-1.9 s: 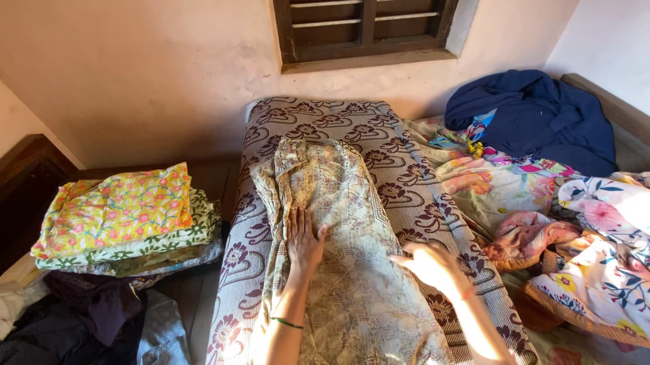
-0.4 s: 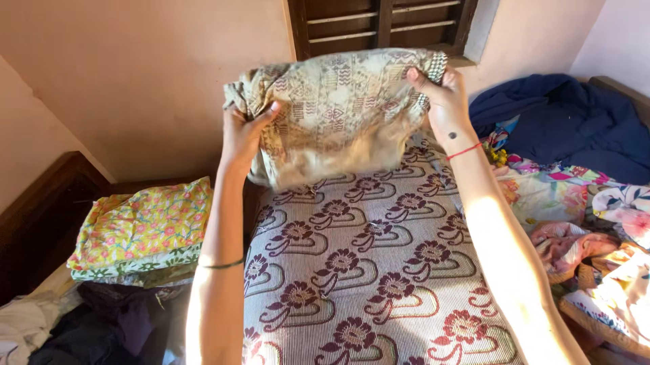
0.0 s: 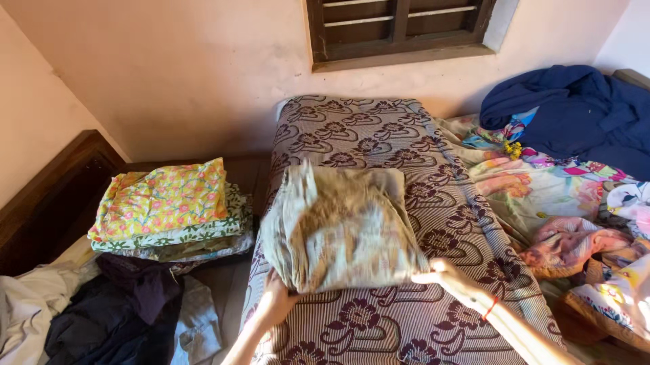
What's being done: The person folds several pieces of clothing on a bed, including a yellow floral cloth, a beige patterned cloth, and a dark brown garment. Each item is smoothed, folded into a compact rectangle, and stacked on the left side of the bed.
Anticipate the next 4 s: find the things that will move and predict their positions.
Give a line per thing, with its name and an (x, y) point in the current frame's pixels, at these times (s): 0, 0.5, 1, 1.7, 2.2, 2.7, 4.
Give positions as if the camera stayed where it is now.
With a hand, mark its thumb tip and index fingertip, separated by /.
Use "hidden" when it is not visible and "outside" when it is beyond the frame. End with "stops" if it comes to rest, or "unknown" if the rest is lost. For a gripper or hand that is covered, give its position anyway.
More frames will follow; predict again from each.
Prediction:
beige patterned cloth: (343, 231) (346, 227) (350, 216) (350, 224) (351, 210) (349, 226) (330, 221)
left hand: (306, 293)/(297, 260) (303, 223)/(286, 228) (311, 196)/(286, 193) (306, 192)/(305, 201) (305, 170)/(341, 188) (307, 195)/(310, 195) (304, 230)/(277, 216)
right hand: (422, 258)/(426, 248) (378, 203)/(386, 196) (390, 195)/(404, 186) (395, 203)/(399, 191) (406, 193)/(408, 161) (393, 210)/(407, 194) (345, 226)/(368, 209)

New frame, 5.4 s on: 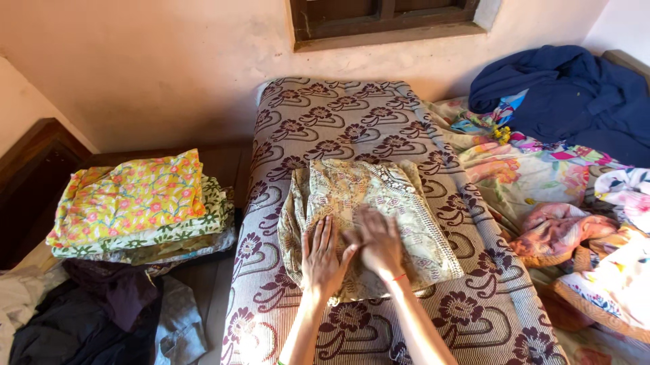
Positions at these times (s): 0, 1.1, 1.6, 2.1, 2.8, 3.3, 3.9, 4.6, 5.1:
beige patterned cloth: (364, 225) (383, 229) (373, 211) (373, 211) (377, 207) (363, 210) (376, 207) (377, 213) (368, 213)
left hand: (354, 245)/(332, 218) (303, 245)/(319, 228) (306, 232)/(306, 222) (308, 208)/(302, 220) (360, 198)/(343, 178) (327, 211)/(290, 209) (330, 204)/(314, 216) (358, 197)/(335, 183) (343, 197)/(309, 194)
right hand: (359, 234)/(363, 207) (452, 223)/(442, 204) (436, 206)/(441, 209) (432, 198)/(431, 201) (351, 205)/(351, 185) (388, 193)/(417, 180) (399, 199)/(427, 189) (389, 192)/(400, 179) (410, 202)/(426, 187)

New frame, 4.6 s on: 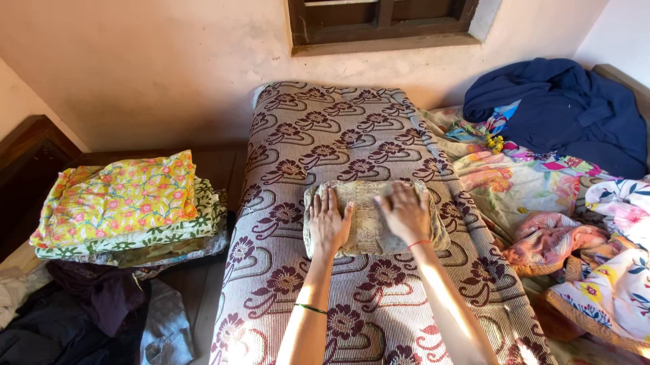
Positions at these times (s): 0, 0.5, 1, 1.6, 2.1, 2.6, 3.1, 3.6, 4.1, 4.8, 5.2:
beige patterned cloth: (370, 218) (360, 218) (362, 224) (360, 235) (355, 235) (370, 227) (370, 222) (366, 228) (363, 231) (364, 226) (341, 251)
left hand: (350, 202)/(327, 187) (335, 201)/(301, 198) (337, 227)/(310, 211) (345, 230)/(323, 212) (330, 241)/(291, 241) (312, 227)/(288, 222) (323, 225)/(296, 218) (343, 235)/(318, 217) (368, 254)/(322, 220) (339, 240)/(306, 233) (329, 252)/(293, 228)
right hand: (381, 197)/(393, 183) (403, 207)/(418, 192) (400, 192)/(403, 189) (364, 225)/(364, 199) (347, 218)/(348, 199) (323, 260)/(315, 225) (332, 271)/(313, 258) (343, 242)/(330, 229) (387, 198)/(395, 181) (414, 204)/(428, 201) (378, 233)/(388, 242)

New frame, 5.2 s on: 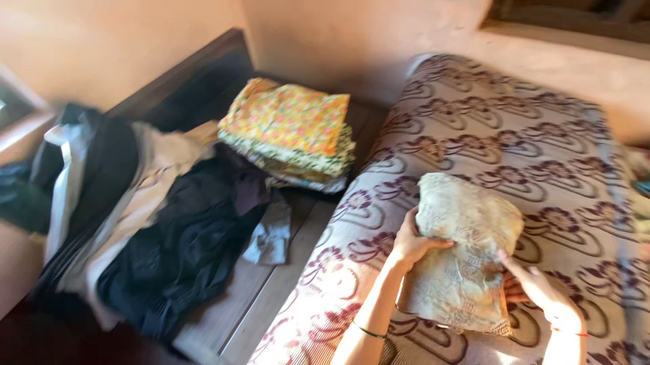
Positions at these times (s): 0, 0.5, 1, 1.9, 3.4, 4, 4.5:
beige patterned cloth: (462, 251) (394, 249) (276, 176) (258, 89) (265, 92) stops
dark brown garment: (244, 180) (244, 180) (244, 180) (244, 180) (237, 188) (222, 167) (172, 190)
left hand: (454, 246)/(420, 208) (390, 231)/(364, 193) (314, 172)/(276, 172) (247, 99)/(227, 115) (213, 216)/(210, 208) (165, 145)/(166, 138) (58, 172)/(55, 167)
right hand: (504, 256)/(505, 271) (444, 219)/(431, 214) (369, 207)/(382, 188) (321, 111)/(334, 103) (338, 163)/(353, 124) (310, 164)/(313, 124) (328, 154)/(332, 138)

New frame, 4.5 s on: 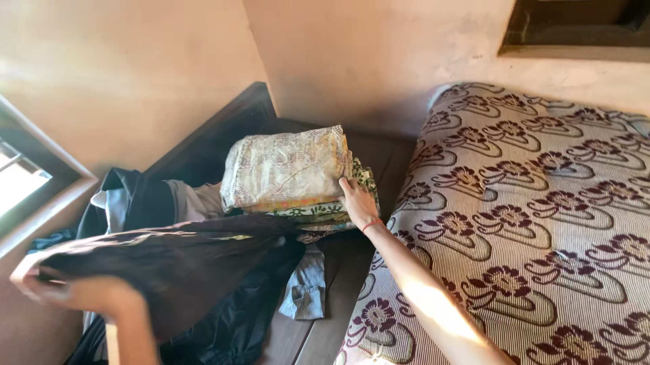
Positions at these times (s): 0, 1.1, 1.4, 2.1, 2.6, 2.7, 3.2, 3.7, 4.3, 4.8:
beige patterned cloth: (286, 170) (270, 166) (274, 158) (267, 187) (271, 174) (271, 174) (298, 164) (270, 169) (265, 168) (282, 184)
dark brown garment: (178, 266) (209, 261) (206, 260) (113, 226) (258, 296) (258, 296) (258, 296) (253, 277) (246, 279) (341, 257)
left hand: (53, 268)/(50, 262) (270, 238)/(267, 227) (256, 236)/(255, 229) (235, 257)/(223, 239) (244, 226)/(223, 224) (253, 211)/(231, 221) (284, 185)/(262, 187) (255, 254)/(250, 243) (246, 268)/(240, 261) (268, 204)/(270, 197)
right hand: (339, 199)/(342, 183) (348, 203)/(343, 191) (350, 200)/(330, 179) (314, 213)/(294, 196) (325, 203)/(322, 186) (320, 206)/(319, 186) (332, 213)/(341, 189) (282, 208)/(297, 181) (273, 203)/(283, 177) (358, 231)/(363, 176)

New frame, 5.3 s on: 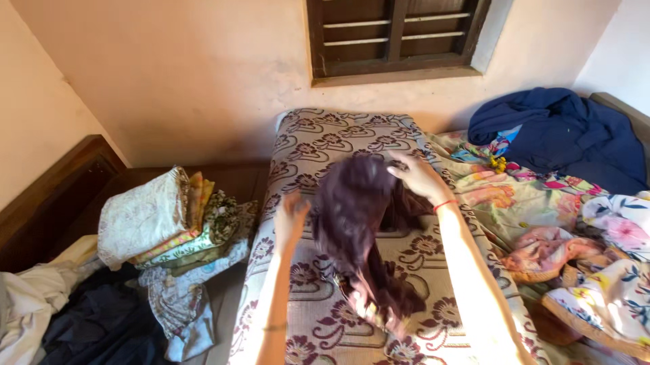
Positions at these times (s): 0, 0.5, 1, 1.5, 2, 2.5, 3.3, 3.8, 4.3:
dark brown garment: (364, 228) (375, 236) (391, 256) (377, 282) (379, 300) (381, 274) (371, 279) (371, 289) (383, 219)
left hand: (308, 202)/(298, 194) (354, 267)/(346, 252) (389, 301)/(387, 289) (334, 261)/(332, 259) (309, 259)/(310, 257) (324, 247)/(307, 237) (368, 278)/(369, 281) (373, 269)/(335, 243) (371, 252)/(325, 229)
right hand: (387, 167)/(390, 148) (382, 238)/(383, 232) (420, 237)/(405, 229) (404, 258)/(390, 260) (420, 244)/(400, 248) (445, 229)/(455, 207) (418, 256)/(408, 232) (405, 247)/(397, 233) (401, 179)/(403, 151)

